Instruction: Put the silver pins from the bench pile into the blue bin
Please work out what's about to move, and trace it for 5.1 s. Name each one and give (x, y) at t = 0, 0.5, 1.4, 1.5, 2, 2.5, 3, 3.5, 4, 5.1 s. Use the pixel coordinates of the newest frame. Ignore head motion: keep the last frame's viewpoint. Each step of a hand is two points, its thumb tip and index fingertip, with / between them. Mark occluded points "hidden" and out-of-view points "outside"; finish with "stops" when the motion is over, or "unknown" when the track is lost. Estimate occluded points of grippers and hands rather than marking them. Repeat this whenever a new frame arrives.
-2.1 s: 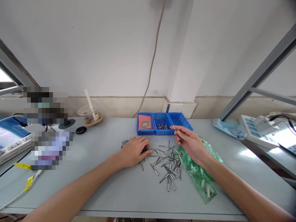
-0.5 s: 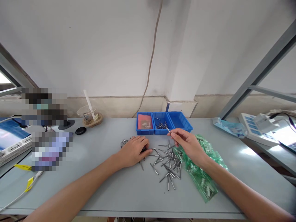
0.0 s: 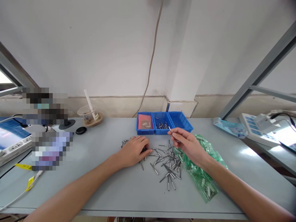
silver pin: (170, 130) (171, 131) (168, 134) (168, 133) (171, 130) (174, 129) (170, 135) (169, 137) (169, 133) (172, 128)
right hand: (174, 132)/(169, 134) (171, 133)/(172, 135) (170, 136)/(171, 137) (170, 136)/(170, 138) (174, 132)/(170, 135) (174, 131)/(173, 134) (171, 136)/(174, 138) (169, 138)/(173, 140) (171, 135)/(173, 137) (175, 130)/(173, 132)

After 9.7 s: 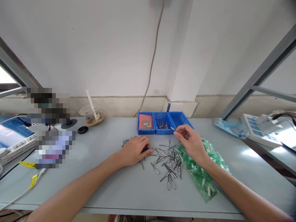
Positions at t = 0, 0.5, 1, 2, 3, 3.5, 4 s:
silver pin: (164, 146) (164, 146) (164, 146) (164, 146) (164, 145) (172, 139) (173, 139)
right hand: (175, 131)/(177, 132) (173, 133)/(175, 134) (177, 129)/(174, 133) (177, 128)/(176, 135) (167, 144)/(166, 143) (169, 140)/(170, 141) (171, 136)/(172, 139)

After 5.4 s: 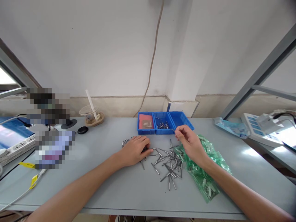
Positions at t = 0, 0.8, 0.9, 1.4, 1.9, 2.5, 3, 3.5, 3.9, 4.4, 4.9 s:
silver pin: (176, 132) (175, 132) (175, 132) (173, 131) (172, 133) (174, 132) (175, 132) (175, 130) (173, 129) (172, 129) (170, 131)
right hand: (177, 131)/(177, 135) (179, 129)/(181, 140) (179, 129)/(180, 140) (177, 130)/(178, 141) (174, 132)/(176, 138) (175, 131)/(178, 139) (174, 132)/(179, 135) (176, 130)/(175, 133) (174, 131)/(172, 129) (175, 132)/(173, 134) (174, 133)/(174, 134)

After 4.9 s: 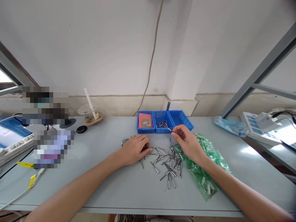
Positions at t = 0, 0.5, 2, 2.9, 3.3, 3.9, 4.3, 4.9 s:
silver pin: (171, 141) (171, 141) (171, 141) (171, 141) (171, 142) (173, 138) (170, 136) (171, 134)
right hand: (173, 132)/(174, 133) (172, 134)/(172, 136) (174, 130)/(175, 139) (177, 127)/(173, 125) (170, 140)/(173, 141) (171, 137)/(172, 139) (172, 135)/(171, 135) (174, 130)/(176, 140)

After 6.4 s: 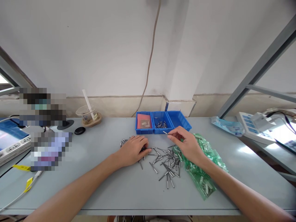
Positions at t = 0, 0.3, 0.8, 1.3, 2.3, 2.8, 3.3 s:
silver pin: (166, 133) (169, 129) (171, 130) (166, 133) (166, 133) (169, 130) (171, 128)
right hand: (169, 135)/(170, 137) (172, 131)/(169, 135) (172, 131)/(171, 134) (170, 135)/(171, 136) (170, 135)/(170, 136) (171, 131)/(170, 135) (175, 128)/(174, 136)

